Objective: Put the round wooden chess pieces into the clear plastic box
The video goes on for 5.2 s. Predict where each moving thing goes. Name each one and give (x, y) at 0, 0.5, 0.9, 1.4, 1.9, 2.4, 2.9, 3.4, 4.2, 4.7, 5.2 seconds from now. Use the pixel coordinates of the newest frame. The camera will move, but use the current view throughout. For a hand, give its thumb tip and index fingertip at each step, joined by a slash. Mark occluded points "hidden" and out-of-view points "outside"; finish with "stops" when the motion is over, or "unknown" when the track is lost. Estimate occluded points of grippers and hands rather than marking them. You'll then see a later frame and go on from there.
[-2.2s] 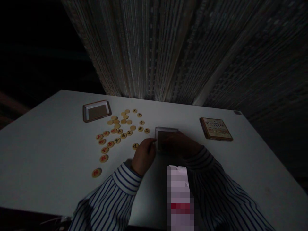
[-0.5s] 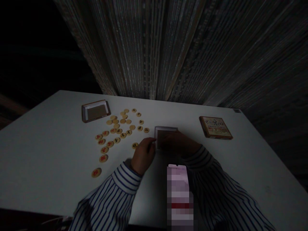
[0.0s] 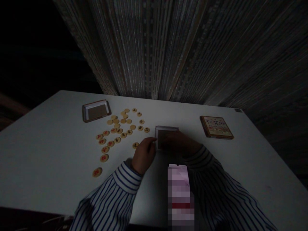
left hand: (153, 144)/(157, 140) (152, 144)/(157, 140) (153, 144)/(157, 139) (153, 145)/(157, 140) (153, 144)/(157, 140) (153, 142)/(155, 139) (152, 141)/(154, 139) (150, 142)/(152, 140) (132, 148)/(134, 139) (111, 135)/(114, 129) (105, 130)/(107, 125)
right hand: (164, 146)/(164, 150) (164, 146)/(164, 149) (164, 146)/(165, 150) (166, 147)/(167, 147) (170, 143)/(170, 145) (171, 139)/(169, 140) (170, 140)/(168, 141) (164, 140)/(163, 141) (156, 144)/(157, 145) (151, 141)/(153, 143) (148, 139)/(150, 142)

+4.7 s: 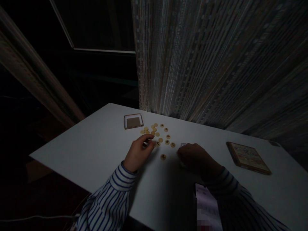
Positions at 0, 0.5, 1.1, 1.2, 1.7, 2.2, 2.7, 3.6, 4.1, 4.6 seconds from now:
round wooden chess piece with black character: (150, 141) (150, 141) (150, 141) (150, 141) (150, 141) (150, 141) (150, 141) (152, 140) (147, 136) (145, 136)
left hand: (155, 142)/(155, 138) (147, 137)/(147, 134) (141, 135)/(142, 135) (140, 136)/(141, 135) (142, 137)/(143, 137) (143, 137)/(145, 137) (142, 138)/(145, 136) (141, 137)/(144, 135) stops
right hand: (181, 155)/(182, 158) (179, 153)/(179, 156) (170, 147)/(172, 151) (167, 146)/(169, 148) (154, 143)/(157, 142) (149, 142)/(152, 141) (149, 142)/(151, 140) (149, 140)/(151, 139) (146, 138)/(147, 135) (145, 139)/(145, 135)

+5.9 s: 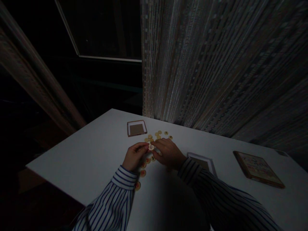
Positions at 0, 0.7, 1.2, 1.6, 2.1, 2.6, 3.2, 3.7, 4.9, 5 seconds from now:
round wooden chess piece with black character: (151, 147) (152, 150) (159, 153) (165, 155) (170, 156) (177, 158) (181, 158) (185, 160) (193, 160) (193, 160)
left hand: (149, 147)/(149, 145) (151, 150)/(150, 147) (158, 154)/(156, 150) (164, 156)/(162, 151) (168, 157)/(166, 152) (176, 158)/(173, 154) (179, 158)/(178, 154) (183, 160)/(181, 156) (192, 159)/(190, 156) (192, 159)/(190, 156)
right hand: (153, 151)/(150, 145) (154, 155)/(151, 148) (160, 159)/(157, 150) (166, 160)/(163, 152) (171, 162)/(168, 154) (177, 163)/(174, 155) (182, 163)/(179, 155) (186, 164)/(182, 157) (192, 164)/(189, 157) (193, 164)/(189, 157)

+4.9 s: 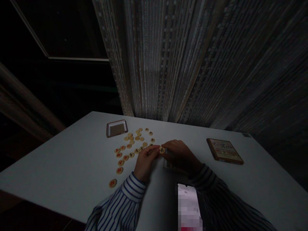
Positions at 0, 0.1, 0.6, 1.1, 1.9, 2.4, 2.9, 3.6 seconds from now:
right hand: (161, 154)/(160, 148) (162, 154)/(160, 149) (165, 154)/(162, 149) (165, 154)/(163, 152) (165, 155)/(165, 154) (166, 156)/(164, 154) (166, 155)/(165, 154) (167, 155)/(168, 156)

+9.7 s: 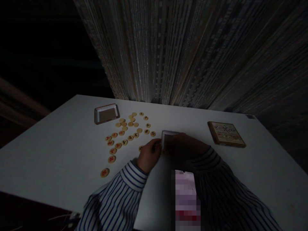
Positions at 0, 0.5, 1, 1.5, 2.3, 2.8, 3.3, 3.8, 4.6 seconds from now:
right hand: (169, 149)/(168, 150) (164, 151)/(165, 153) (176, 148)/(174, 151) (178, 149)/(175, 154) (184, 151)/(179, 152) (173, 149)/(172, 151) (172, 149)/(171, 152) (173, 149)/(173, 151) (175, 149)/(173, 150)

